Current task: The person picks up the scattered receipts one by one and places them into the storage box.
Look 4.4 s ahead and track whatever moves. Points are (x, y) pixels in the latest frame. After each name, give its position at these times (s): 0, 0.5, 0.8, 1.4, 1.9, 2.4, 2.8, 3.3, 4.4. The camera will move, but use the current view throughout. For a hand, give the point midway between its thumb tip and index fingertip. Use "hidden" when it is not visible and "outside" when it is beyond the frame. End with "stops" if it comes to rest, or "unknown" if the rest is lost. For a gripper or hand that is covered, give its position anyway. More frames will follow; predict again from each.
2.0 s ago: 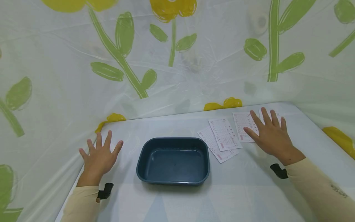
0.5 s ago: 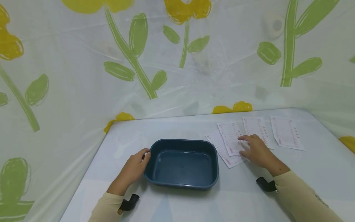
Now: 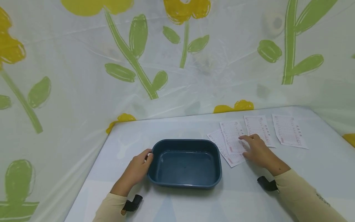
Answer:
white receipt with red print: (234, 137) (234, 137) (234, 137) (234, 137) (233, 134) (234, 132) (236, 132) (240, 132) (246, 126)
right hand: (241, 147) (242, 148) (238, 148) (232, 154) (233, 153) (239, 149) (248, 148) (256, 140) (265, 129)

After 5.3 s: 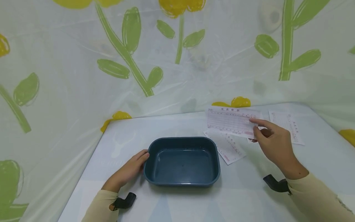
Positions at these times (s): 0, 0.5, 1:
white receipt with red print: (232, 122) (223, 127) (217, 131)
right hand: (252, 126) (245, 130) (239, 133)

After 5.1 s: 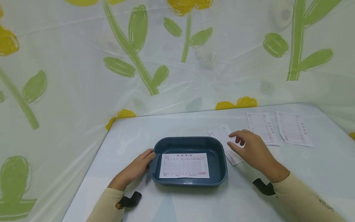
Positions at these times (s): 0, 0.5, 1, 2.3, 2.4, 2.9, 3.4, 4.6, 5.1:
white receipt with red print: (226, 142) (226, 142) (226, 142) (226, 141) (226, 141) (226, 140) (227, 138) (232, 124) (228, 122)
right hand: (229, 142) (237, 147) (241, 154) (240, 156) (241, 156) (242, 153) (241, 145) (246, 127) (245, 126)

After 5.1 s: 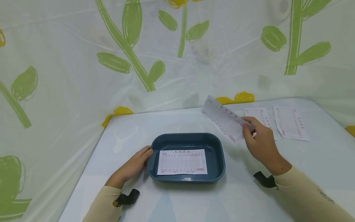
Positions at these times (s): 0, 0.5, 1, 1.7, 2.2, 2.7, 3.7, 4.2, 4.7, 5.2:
white receipt with red print: (226, 118) (216, 125) (207, 136) (199, 148) (197, 157) (195, 157) (191, 162) stops
left hand: (153, 149) (153, 149) (149, 141) (157, 144) stops
right hand: (243, 122) (233, 129) (224, 137) (214, 147) (211, 152) (210, 151) (205, 156) (206, 158) (206, 158) (207, 151)

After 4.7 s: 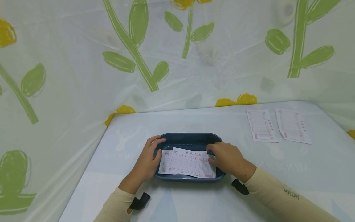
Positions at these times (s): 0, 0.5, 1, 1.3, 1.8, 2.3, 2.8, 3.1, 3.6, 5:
right hand: (208, 158) (210, 151) (227, 135) (241, 132) (261, 134) (272, 138) (274, 141) (275, 141) (274, 140) (270, 133)

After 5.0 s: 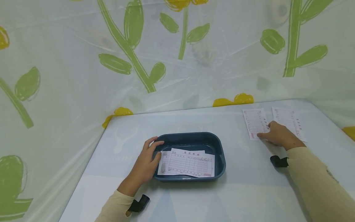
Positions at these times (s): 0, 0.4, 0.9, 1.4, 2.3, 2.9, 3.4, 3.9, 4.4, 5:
white receipt with red print: (256, 124) (256, 123) (254, 124) (253, 124) (251, 123) (249, 124) (247, 125) (246, 125) (242, 122) (237, 125)
right hand: (266, 133) (265, 132) (263, 131) (260, 128) (262, 128) unknown

